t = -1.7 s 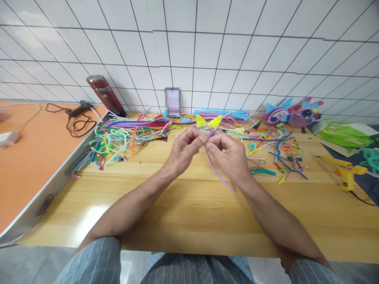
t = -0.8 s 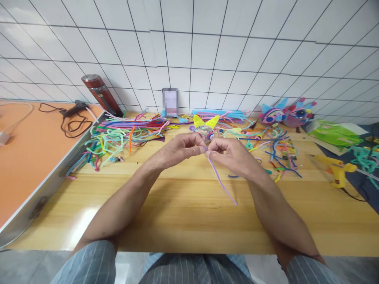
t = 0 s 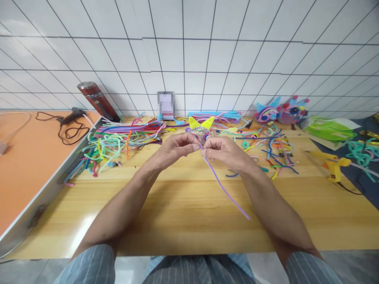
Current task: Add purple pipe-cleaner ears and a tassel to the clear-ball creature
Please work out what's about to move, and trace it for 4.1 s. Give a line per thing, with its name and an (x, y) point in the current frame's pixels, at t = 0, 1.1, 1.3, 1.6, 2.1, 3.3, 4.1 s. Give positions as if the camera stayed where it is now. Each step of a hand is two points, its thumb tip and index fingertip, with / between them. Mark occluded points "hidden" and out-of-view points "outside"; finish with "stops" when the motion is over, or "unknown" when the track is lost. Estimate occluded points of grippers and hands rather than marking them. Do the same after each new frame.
purple pipe cleaner: (221, 185) (223, 188) (213, 179) (201, 176) (216, 177) (236, 187) (219, 196)
left hand: (202, 147)/(197, 150) (200, 145)/(196, 147) (201, 142)/(196, 146) (200, 138)/(195, 146) (202, 144)/(198, 146) (203, 143)/(199, 145) (200, 138)/(196, 146)
right hand: (201, 153)/(209, 156) (197, 149)/(206, 155) (196, 146)/(205, 153) (194, 144)/(200, 149) (199, 148)/(207, 153) stops

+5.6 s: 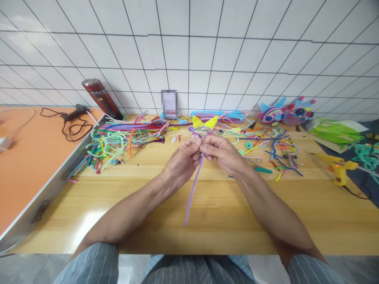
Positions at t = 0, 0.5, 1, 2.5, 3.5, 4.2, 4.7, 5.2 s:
purple pipe cleaner: (194, 184) (219, 176) (223, 212) (203, 166) (207, 150) (214, 173) (207, 151) (218, 169)
left hand: (206, 140)/(198, 148) (208, 141)/(204, 143) (205, 174)/(198, 176) (207, 167)/(199, 170) (207, 149)/(205, 155) stops
right hand: (199, 146)/(206, 153) (203, 144)/(207, 147) (202, 178)/(207, 179) (206, 162)/(201, 166) (210, 148)/(204, 150) (207, 149)/(204, 150) (211, 152)/(208, 154) (208, 149)/(208, 152)

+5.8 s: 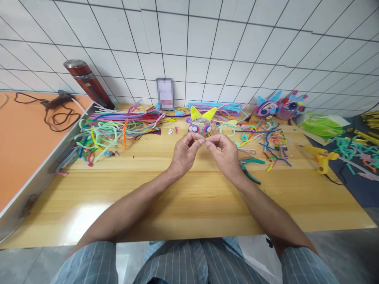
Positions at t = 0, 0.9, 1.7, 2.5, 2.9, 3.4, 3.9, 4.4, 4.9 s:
purple pipe cleaner: (205, 140) (207, 141) (216, 161) (208, 143) (213, 160) (207, 142) (216, 162) (215, 163) (213, 160)

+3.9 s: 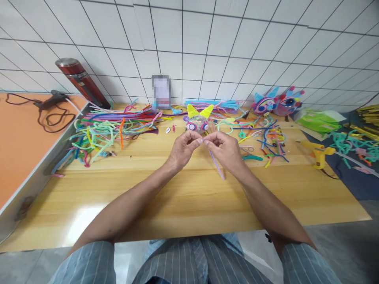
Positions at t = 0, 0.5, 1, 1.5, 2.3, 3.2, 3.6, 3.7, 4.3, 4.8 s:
purple pipe cleaner: (214, 159) (212, 161) (210, 157) (207, 142) (211, 157) (214, 158) (206, 158) (208, 158) (209, 154) (208, 144)

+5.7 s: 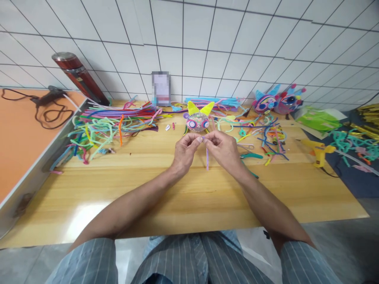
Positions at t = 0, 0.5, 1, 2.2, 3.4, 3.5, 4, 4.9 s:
purple pipe cleaner: (207, 152) (209, 150) (213, 154) (211, 151) (211, 149) (207, 140) stops

